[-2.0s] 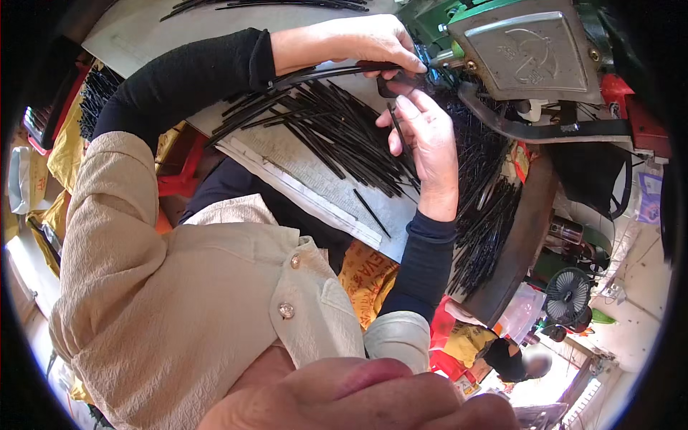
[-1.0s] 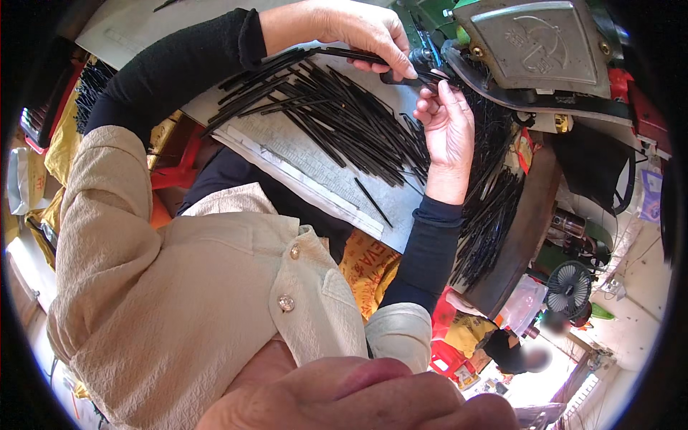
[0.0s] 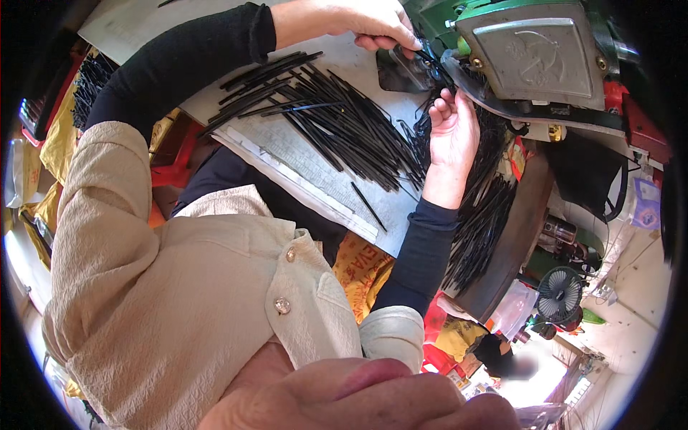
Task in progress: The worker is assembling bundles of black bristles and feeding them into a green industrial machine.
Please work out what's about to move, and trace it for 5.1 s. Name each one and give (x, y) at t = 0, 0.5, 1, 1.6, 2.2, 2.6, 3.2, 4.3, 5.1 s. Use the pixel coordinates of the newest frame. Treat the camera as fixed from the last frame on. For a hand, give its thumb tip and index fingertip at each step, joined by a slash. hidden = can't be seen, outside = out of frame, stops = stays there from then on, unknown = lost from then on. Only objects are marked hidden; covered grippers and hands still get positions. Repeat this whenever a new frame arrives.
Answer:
black folding rib assembly: (436, 67) (428, 75) (410, 88) (411, 126) (409, 128) stops
left hand: (418, 45)/(401, 56) (419, 61)/(402, 66) (352, 53)/(339, 53) outside outside outside outside outside outside
right hand: (464, 93)/(456, 87) (442, 96)/(449, 87) (412, 110)/(408, 97) (407, 98)/(403, 86) (407, 104)/(404, 90) unknown

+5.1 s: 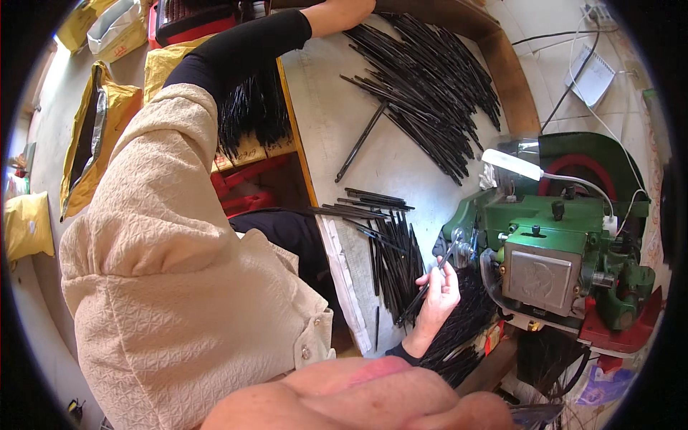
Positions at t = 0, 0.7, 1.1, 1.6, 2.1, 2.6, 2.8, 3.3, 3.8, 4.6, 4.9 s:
black folding rib assembly: (428, 284) (426, 287) (426, 286) (426, 284) (426, 283) (425, 283) (426, 283) (426, 284) (427, 281) (428, 281) (447, 284)
left hand: (362, 10)/(359, 9) (423, 87)/(426, 78) (365, 117)/(375, 121) (402, 130)/(410, 124) (356, 22)/(350, 7) (426, 68)/(425, 56) (402, 46)/(399, 38) (428, 59)/(424, 51) (434, 56)/(431, 49) (271, 38)/(262, 50) (230, 76)/(222, 82)
right hand: (435, 270)/(438, 258) (437, 268)/(440, 257) (435, 269)/(438, 258) (436, 266)/(439, 255) (434, 267)/(438, 255) (433, 266)/(437, 256) (435, 266)/(438, 254) (434, 267)/(436, 256) (434, 266)/(437, 255) (437, 262)/(440, 251) (455, 272)/(459, 260)

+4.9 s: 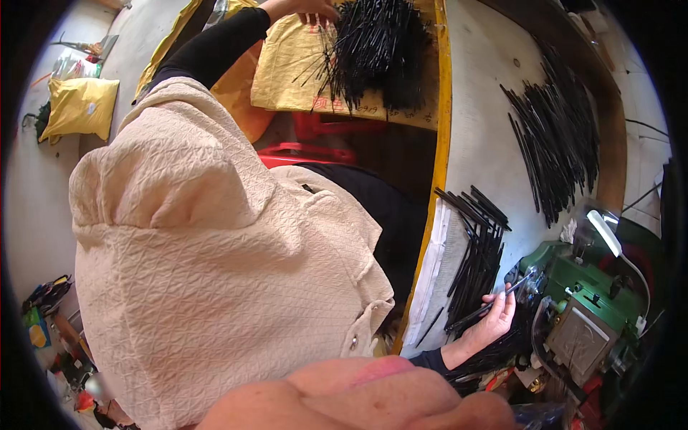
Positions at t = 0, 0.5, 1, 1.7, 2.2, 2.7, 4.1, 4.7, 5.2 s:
black folding rib assembly: (490, 303) (481, 298) (483, 299) (483, 300) (481, 299) (480, 299) (476, 296) (479, 298) (482, 299)
left hand: (337, 17)/(326, 22) (298, 32)/(281, 41) (302, 44)/(295, 51) (300, 44)/(298, 46) (302, 42)/(300, 46) (304, 38)/(300, 43) (302, 33)/(304, 44) (309, 33)/(301, 41) (307, 31)/(301, 39)

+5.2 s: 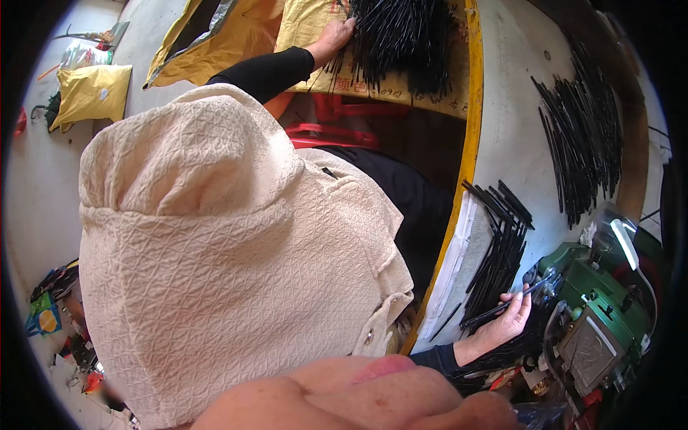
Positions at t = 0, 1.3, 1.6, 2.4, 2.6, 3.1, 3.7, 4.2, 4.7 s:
bundle of thin black ribs: hidden hidden hidden hidden (375, 36) (341, 29) (341, 27) (365, 34) (351, 29)
left hand: (354, 20)/(347, 27) (374, 12)/(371, 25) (365, 13)/(351, 26) (368, 14)/(360, 19) (378, 14)/(371, 23) (361, 9)/(361, 10) (362, 14)/(361, 9) (367, 6)/(368, 10) (367, 8)/(365, 10)

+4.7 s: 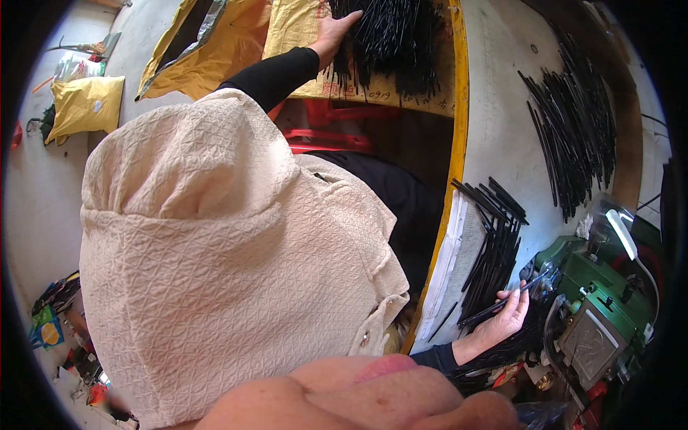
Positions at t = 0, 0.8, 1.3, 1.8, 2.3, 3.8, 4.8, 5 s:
bundle of thin black ribs: (343, 34) (355, 39) (329, 30) (343, 31) (324, 18) (442, 23) (499, 56) (502, 46)
left hand: (357, 12)/(356, 15) (369, 16)/(369, 19) (341, 9)/(340, 18) (354, 11)/(351, 17) (346, 10)/(339, 16) outside (533, 34)/(521, 38) (529, 19)/(522, 25)

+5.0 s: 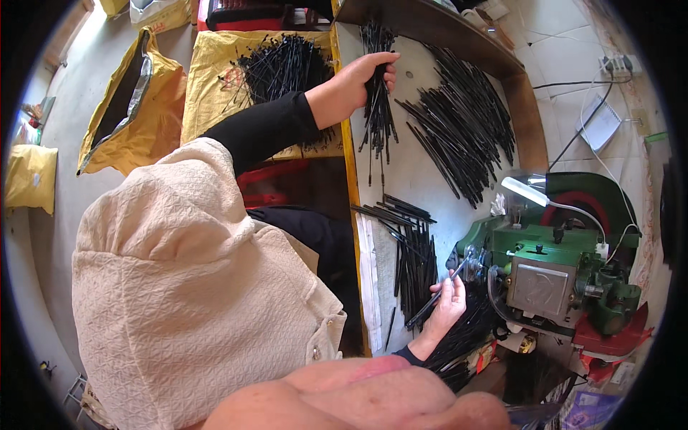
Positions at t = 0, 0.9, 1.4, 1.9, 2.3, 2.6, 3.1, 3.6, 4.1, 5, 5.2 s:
bundle of thin black ribs: (377, 86) (426, 75) (423, 72) (425, 54) (418, 45) (406, 42) (402, 65) (388, 64) (391, 70) (434, 187) (444, 189)
left hand: (398, 55)/(392, 62) (481, 27)/(468, 34) (469, 60)/(458, 54) (466, 45)/(460, 31) (454, 33)/(446, 26) (450, 30)/(439, 18) (449, 30)/(434, 36) (438, 39)/(427, 38) (454, 38)/(438, 41) (423, 189)/(448, 178) (432, 189)/(449, 181)

